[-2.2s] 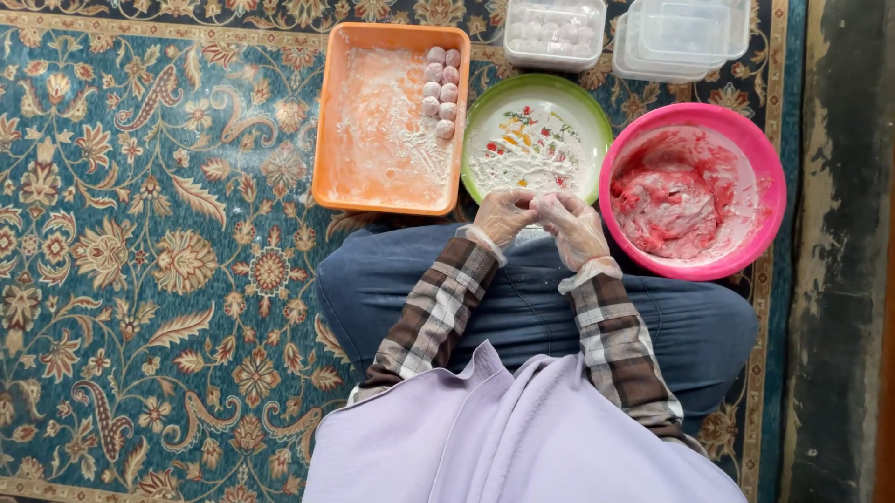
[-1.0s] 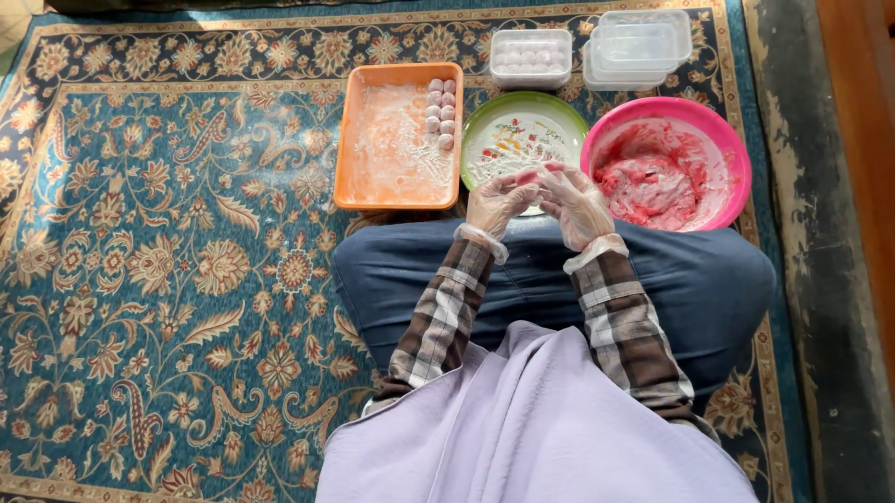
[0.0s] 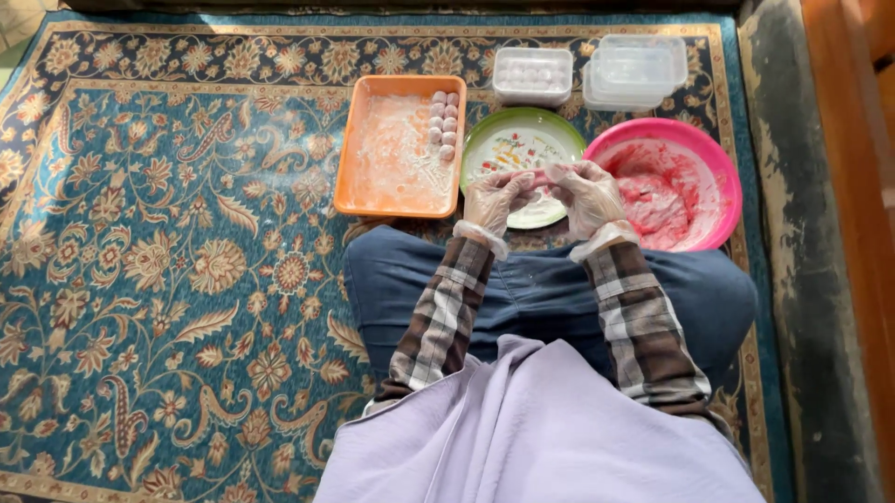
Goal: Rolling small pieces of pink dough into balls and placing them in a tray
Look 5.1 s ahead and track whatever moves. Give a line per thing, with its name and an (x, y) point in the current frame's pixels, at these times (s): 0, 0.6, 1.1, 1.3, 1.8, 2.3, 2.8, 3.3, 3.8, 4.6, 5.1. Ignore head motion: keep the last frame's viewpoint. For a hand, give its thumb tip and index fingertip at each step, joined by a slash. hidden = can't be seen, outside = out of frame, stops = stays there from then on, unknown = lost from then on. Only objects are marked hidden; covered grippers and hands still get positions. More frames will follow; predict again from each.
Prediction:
small piece of pink dough: (538, 180) (544, 156) (541, 147) (534, 147) (541, 169) (546, 180) (552, 173) (551, 166) (530, 162) (542, 174) (549, 177)
left hand: (538, 172)/(532, 171) (530, 152)/(522, 155) (538, 143)/(530, 141) (551, 140)/(543, 137) (546, 166)/(537, 163) (545, 172)/(538, 176) (538, 168)/(531, 172) (537, 164)/(528, 166) (543, 159)/(533, 155) (553, 173)/(545, 179) (546, 169)/(539, 175)
right hand: (550, 163)/(565, 169) (562, 152)/(570, 153) (562, 152)/(556, 148) (562, 156)/(550, 151) (549, 160)/(544, 156) (555, 166)/(559, 167) (569, 160)/(576, 163) (572, 155)/(572, 159) (577, 148)/(552, 153) (548, 171)/(551, 176) (567, 163)/(572, 171)

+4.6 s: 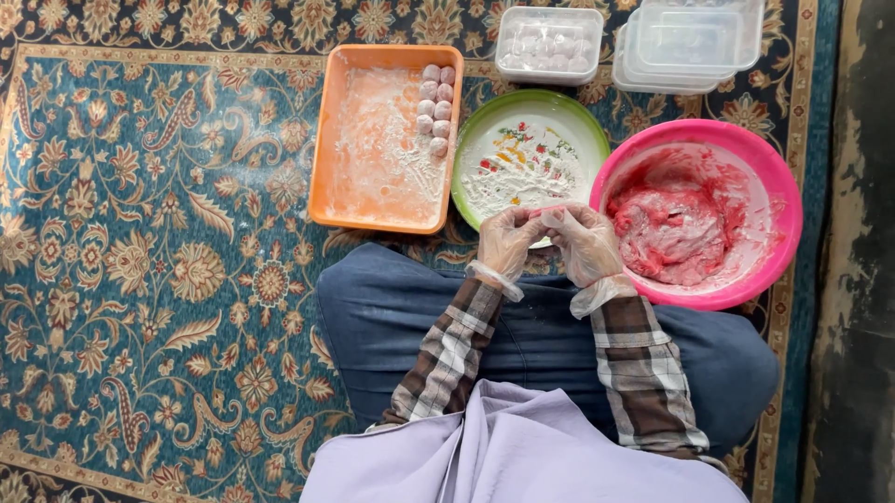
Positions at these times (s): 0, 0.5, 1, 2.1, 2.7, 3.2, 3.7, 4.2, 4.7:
small piece of pink dough: (541, 212) (550, 216) (546, 214) (543, 216) (556, 223) (551, 220) (538, 204) (538, 215) (539, 224)
left hand: (554, 215)/(546, 217) (545, 212)/(538, 213) (531, 210)/(521, 211) (548, 222)/(536, 211) (551, 223)/(545, 218) (532, 221)/(525, 218) (531, 199)/(522, 193) (545, 210)/(539, 203) (545, 227)/(534, 221)
right hand: (550, 210)/(554, 214) (574, 197)/(581, 207) (575, 196)/(580, 208) (546, 217)/(543, 201) (562, 205)/(574, 213) (574, 201)/(583, 205) (578, 194)/(554, 202) (551, 206)/(550, 188) (550, 212)/(556, 212)

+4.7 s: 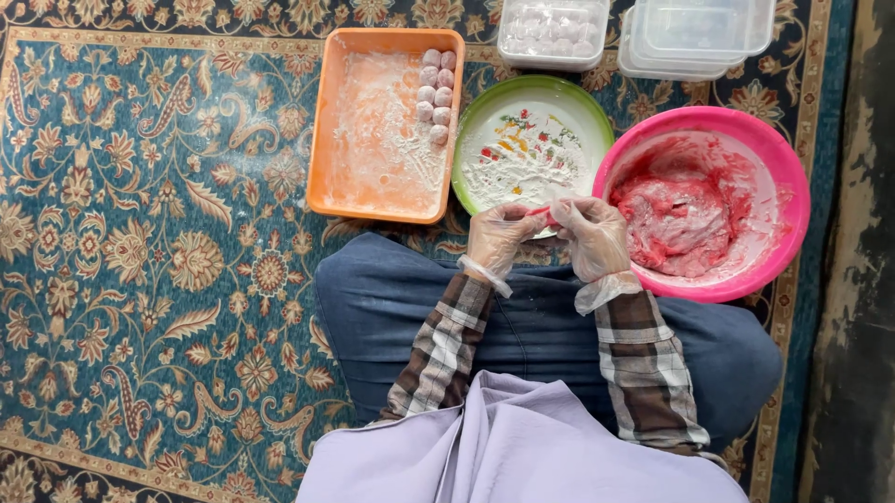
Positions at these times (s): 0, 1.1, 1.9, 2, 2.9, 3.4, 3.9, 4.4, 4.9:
small piece of pink dough: (543, 214) (537, 191) (544, 209) (543, 212) (551, 210) (542, 197) (525, 199) (530, 214) (546, 220)
left hand: (549, 217)/(538, 211) (549, 201)/(529, 186) (554, 212)/(546, 200) (551, 216)/(545, 203) (539, 212)/(531, 207) (537, 205)/(527, 195) (538, 209)/(527, 192) (546, 222)/(542, 209) (545, 223)/(536, 212)
right hand: (554, 202)/(560, 202) (587, 182)/(546, 176) (542, 209)/(547, 193) (541, 211)/(546, 199) (573, 197)/(585, 202) (565, 190)/(564, 189) (557, 201)/(552, 179) (541, 214)/(546, 208) (559, 208)/(569, 203)

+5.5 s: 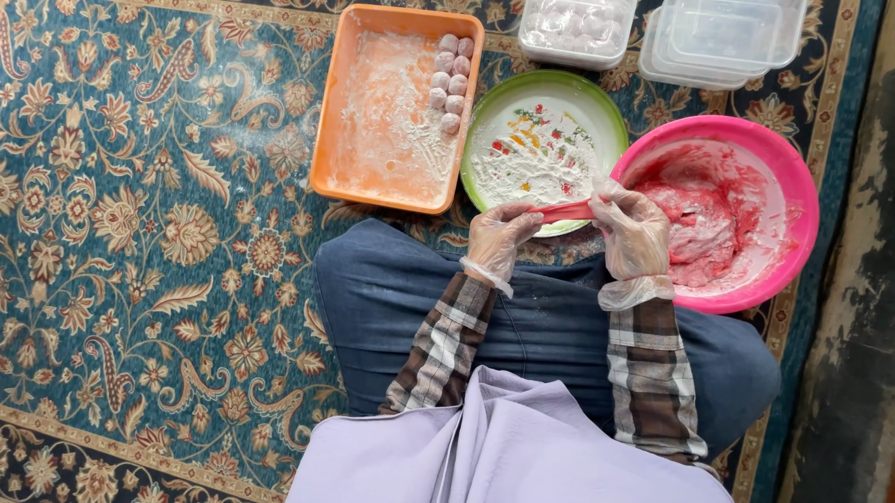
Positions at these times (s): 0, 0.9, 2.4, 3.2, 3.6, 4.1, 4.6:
small piece of pink dough: (565, 212) (534, 204) (567, 206) (543, 203) (549, 217) (557, 215) (557, 214)
right hand: (589, 197)/(602, 189) (575, 207)/(571, 180) (593, 196)/(608, 182) (568, 207)/(567, 185) (539, 227)/(547, 199) (567, 211)/(576, 204) (581, 213)/(591, 197)

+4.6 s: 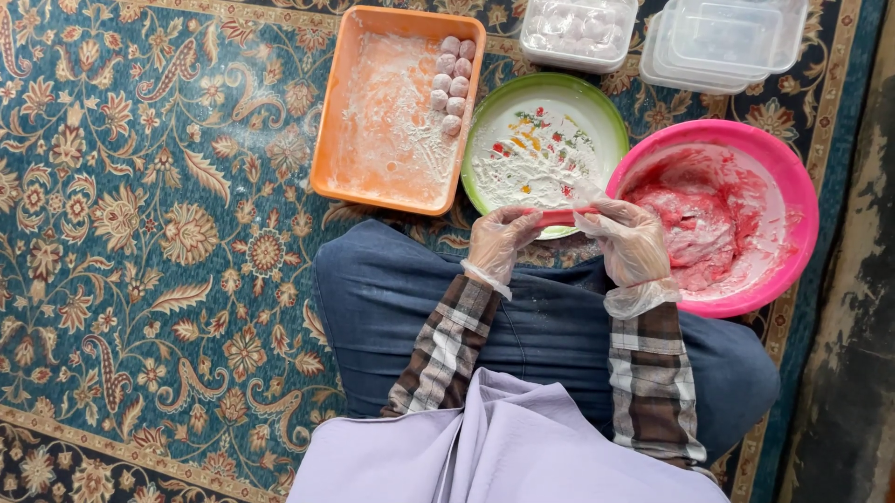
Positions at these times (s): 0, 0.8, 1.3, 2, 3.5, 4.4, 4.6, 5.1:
small piece of pink dough: (557, 217) (533, 203) (573, 229) hidden hidden hidden hidden hidden
left hand: (544, 212)/(535, 210) (539, 210)/(529, 205) (574, 238)/(577, 219) (539, 235)/(527, 206) (506, 207)/(536, 170) (488, 197)/(534, 166) (478, 183)/(519, 154) (552, 218)/(565, 173)
right hand: (580, 215)/(591, 200) (568, 209)/(547, 193) (583, 193)/(565, 170) (493, 262)/(498, 200) (495, 275)/(512, 199) (518, 252)/(545, 177) (496, 269)/(520, 190) (531, 239)/(539, 180)

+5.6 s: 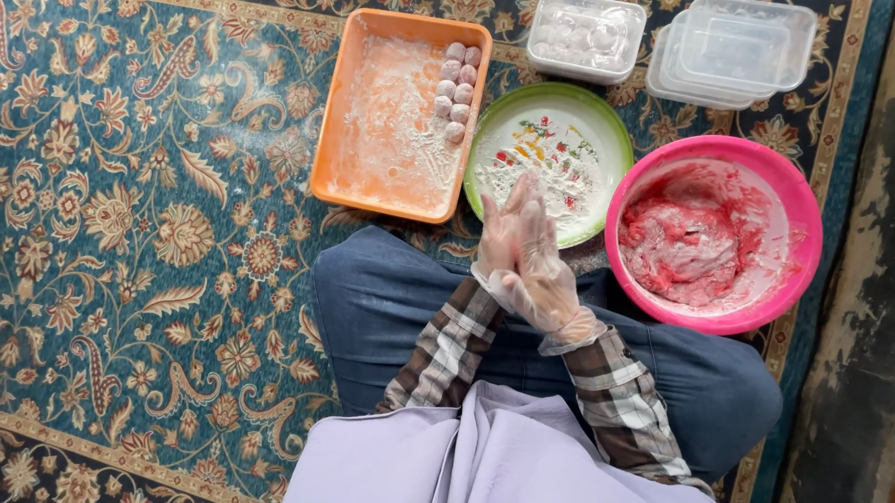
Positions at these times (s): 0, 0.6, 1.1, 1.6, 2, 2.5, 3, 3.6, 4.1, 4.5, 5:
small piece of pink dough: hidden (541, 257) (524, 261) (508, 247) (516, 246) (525, 244) (534, 243) (503, 239) (527, 216) (527, 220) (526, 225)
left hand: (481, 195)/(526, 172) (506, 225)/(552, 197) (487, 205)/(540, 195) (468, 200)/(524, 185) (471, 213)/(523, 193) (461, 206)/(502, 184) (483, 222)/(524, 201) (483, 197)/(525, 188) (491, 184)/(538, 173) (486, 189)/(528, 179) (500, 200)/(532, 183)
right hand: (504, 280)/(530, 205) (538, 241)/(544, 202) (573, 242)/(546, 202) (461, 329)/(476, 244) (511, 266)/(533, 203) (490, 291)/(498, 233) (529, 253)/(548, 200) (488, 287)/(497, 227) (505, 242)/(532, 175) (469, 299)/(481, 232) (502, 261)/(525, 199)

